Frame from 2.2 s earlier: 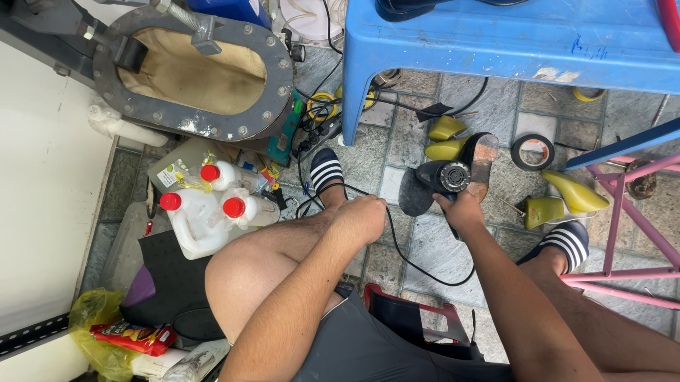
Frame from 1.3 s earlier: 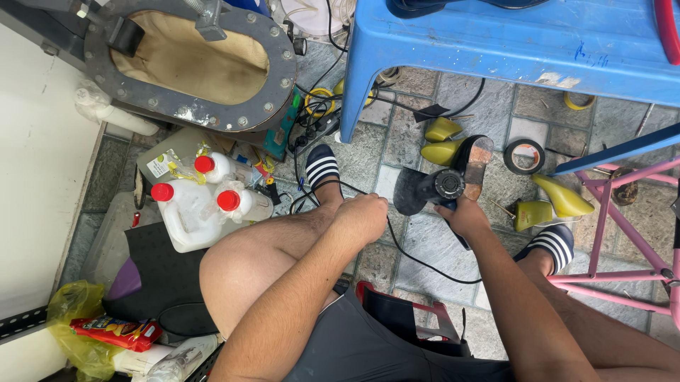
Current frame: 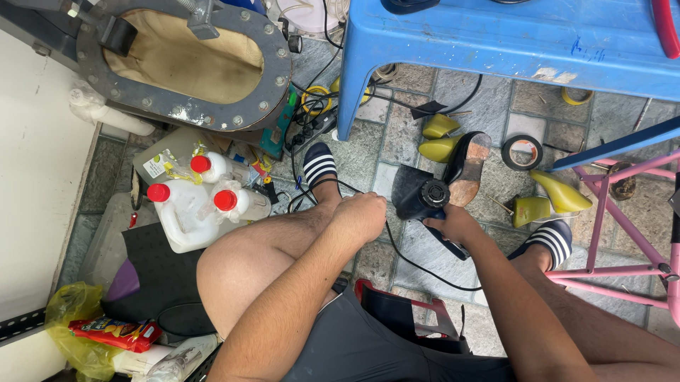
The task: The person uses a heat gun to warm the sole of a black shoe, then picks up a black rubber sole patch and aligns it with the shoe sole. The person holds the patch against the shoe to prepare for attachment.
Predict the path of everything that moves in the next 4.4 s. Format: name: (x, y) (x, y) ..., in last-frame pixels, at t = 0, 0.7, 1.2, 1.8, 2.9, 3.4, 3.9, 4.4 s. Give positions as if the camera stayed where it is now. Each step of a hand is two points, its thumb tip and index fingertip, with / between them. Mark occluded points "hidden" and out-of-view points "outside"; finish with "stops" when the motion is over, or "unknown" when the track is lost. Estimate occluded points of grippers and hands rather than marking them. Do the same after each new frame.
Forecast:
black hair-dryer-style heat gun: (431, 198) (442, 177) (435, 180) (434, 193) (427, 184) (462, 207) (458, 199) (461, 201)
left hand: (376, 222)/(377, 209) (370, 225)/(376, 210) (375, 225)/(374, 215) (371, 228)/(374, 213) (369, 221)/(370, 213) (398, 204)/(410, 190) (391, 215)/(403, 200) (418, 202)/(393, 172)
right hand: (424, 223)/(439, 220) (432, 195)/(452, 190) (422, 198)/(437, 202) (430, 217)/(446, 206) (419, 209)/(435, 208) (449, 225)/(459, 237) (445, 214)/(458, 221) (446, 214)/(458, 220)

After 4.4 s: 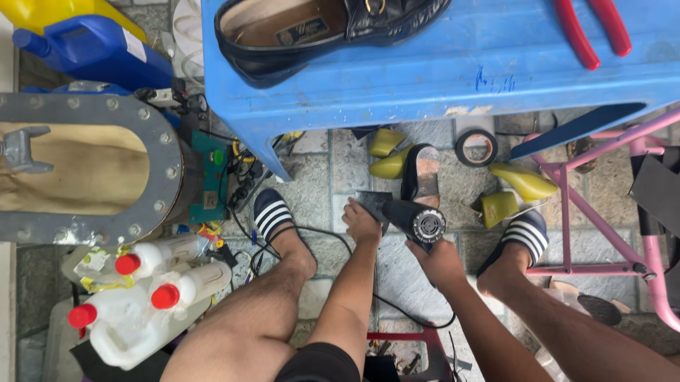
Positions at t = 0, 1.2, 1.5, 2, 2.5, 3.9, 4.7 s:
black hair-dryer-style heat gun: (420, 225) (411, 213) (400, 209) (381, 216) (397, 232) (380, 203) (389, 231)
left hand: (382, 223)/(348, 198) (350, 220)/(344, 214) (317, 225)/(320, 215) (292, 293)/(287, 280) (304, 289)/(307, 269) (290, 291)/(298, 268) (302, 286)/(312, 265)
right hand: (407, 245)/(422, 245) (400, 235)/(418, 236) (389, 230)/(407, 224) (373, 240)/(392, 229) (387, 260)/(403, 246) (369, 224)/(386, 216) (383, 258)/(402, 244)

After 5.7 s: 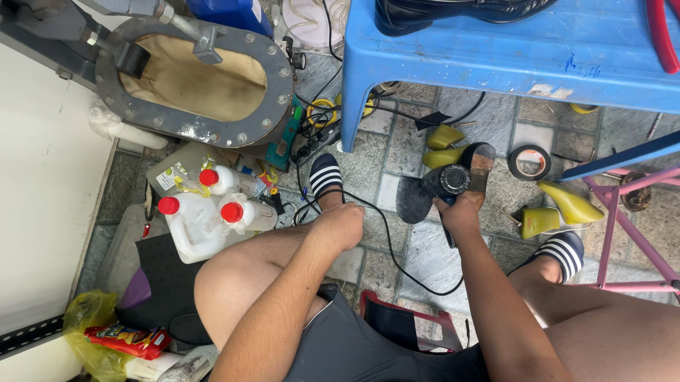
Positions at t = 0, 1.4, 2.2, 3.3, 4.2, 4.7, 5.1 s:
black hair-dryer-style heat gun: (447, 184) (437, 196) (443, 200) (432, 206) (433, 213) (443, 194) (426, 197)
left hand: (350, 227)/(356, 218) (356, 233)/(363, 224) (358, 244)/(363, 235) (367, 245)/(371, 236) stops
right hand: (434, 201)/(452, 199) (424, 214)/(446, 211) (430, 217)/(444, 222) (423, 226)/(440, 222) (422, 235)/(439, 233) (432, 214)/(456, 211) (414, 218)/(435, 218)

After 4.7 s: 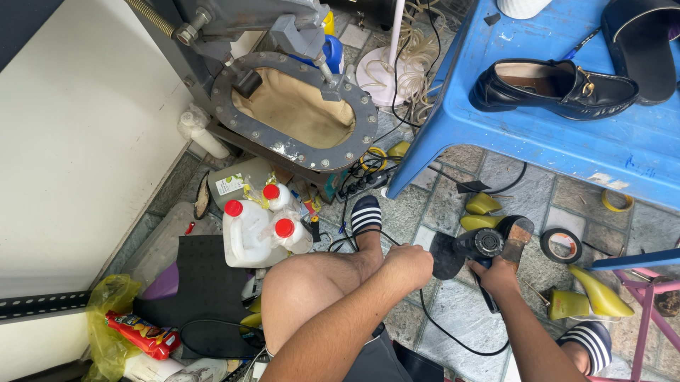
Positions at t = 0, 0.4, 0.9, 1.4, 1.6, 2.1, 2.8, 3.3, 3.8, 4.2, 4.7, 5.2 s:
black hair-dryer-style heat gun: (482, 246) (467, 246) (468, 259) (474, 246) (467, 245) (460, 263) (470, 250) (456, 259) (473, 257) (459, 255) (456, 264) (475, 257)
left hand: (413, 279)/(417, 271) (417, 276)/(419, 269) (415, 278)/(419, 269) (414, 278)/(418, 270) (413, 278)/(418, 269) (412, 282)/(417, 273) (410, 282)/(416, 273) (411, 280)/(416, 273) (411, 273)/(413, 270) (413, 266)/(414, 263) (418, 266)/(423, 260) (411, 269)/(415, 264)
right hand: (469, 262)/(491, 266) (453, 262)/(471, 267) (460, 280)/(474, 282) (463, 262)/(482, 261) (455, 261)/(473, 264) (452, 284)/(468, 287) (460, 265)/(476, 263) (449, 278)/(464, 280) (467, 275)/(483, 270) (452, 270)/(466, 267) (455, 284)/(467, 279) (470, 274)/(485, 267)

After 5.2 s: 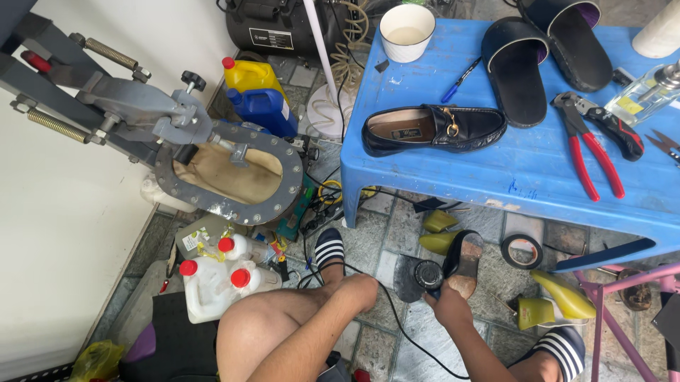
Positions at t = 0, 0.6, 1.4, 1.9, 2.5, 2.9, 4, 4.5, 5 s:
black hair-dryer-style heat gun: (428, 277) (406, 289) (421, 273) (413, 288) (432, 278) (423, 273) (431, 273) (418, 271) (425, 287)
right hand: (425, 296)/(441, 286) (400, 309)/(415, 301) (413, 290)/(430, 280) (408, 308)/(424, 302) (425, 299)/(443, 288) (414, 293)/(430, 287) (424, 293)/(441, 283) (409, 290)/(427, 285) (420, 309)/(434, 307)

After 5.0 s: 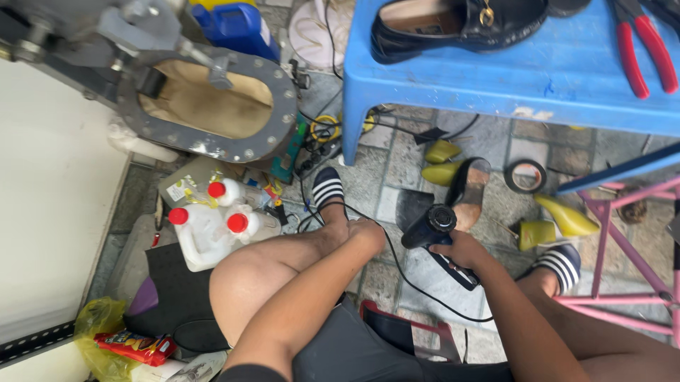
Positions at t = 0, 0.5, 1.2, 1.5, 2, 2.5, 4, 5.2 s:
black hair-dryer-style heat gun: (435, 228) (512, 245) (499, 252) (503, 252) (496, 251) (485, 261) stops
left hand: (373, 245)/(372, 235) (401, 244)/(405, 232) (406, 244)/(408, 225) (413, 243)/(410, 227) (405, 237)/(414, 223) (401, 242)/(401, 241) (389, 276)/(396, 269) (381, 282)/(389, 272)
right hand: (430, 249)/(443, 248) (493, 259)/(508, 269) (479, 263)/(487, 270) (481, 260)/(486, 274) (477, 261)/(482, 263) (469, 275)/(482, 284) (467, 276)/(484, 287) (472, 276)/(494, 282)

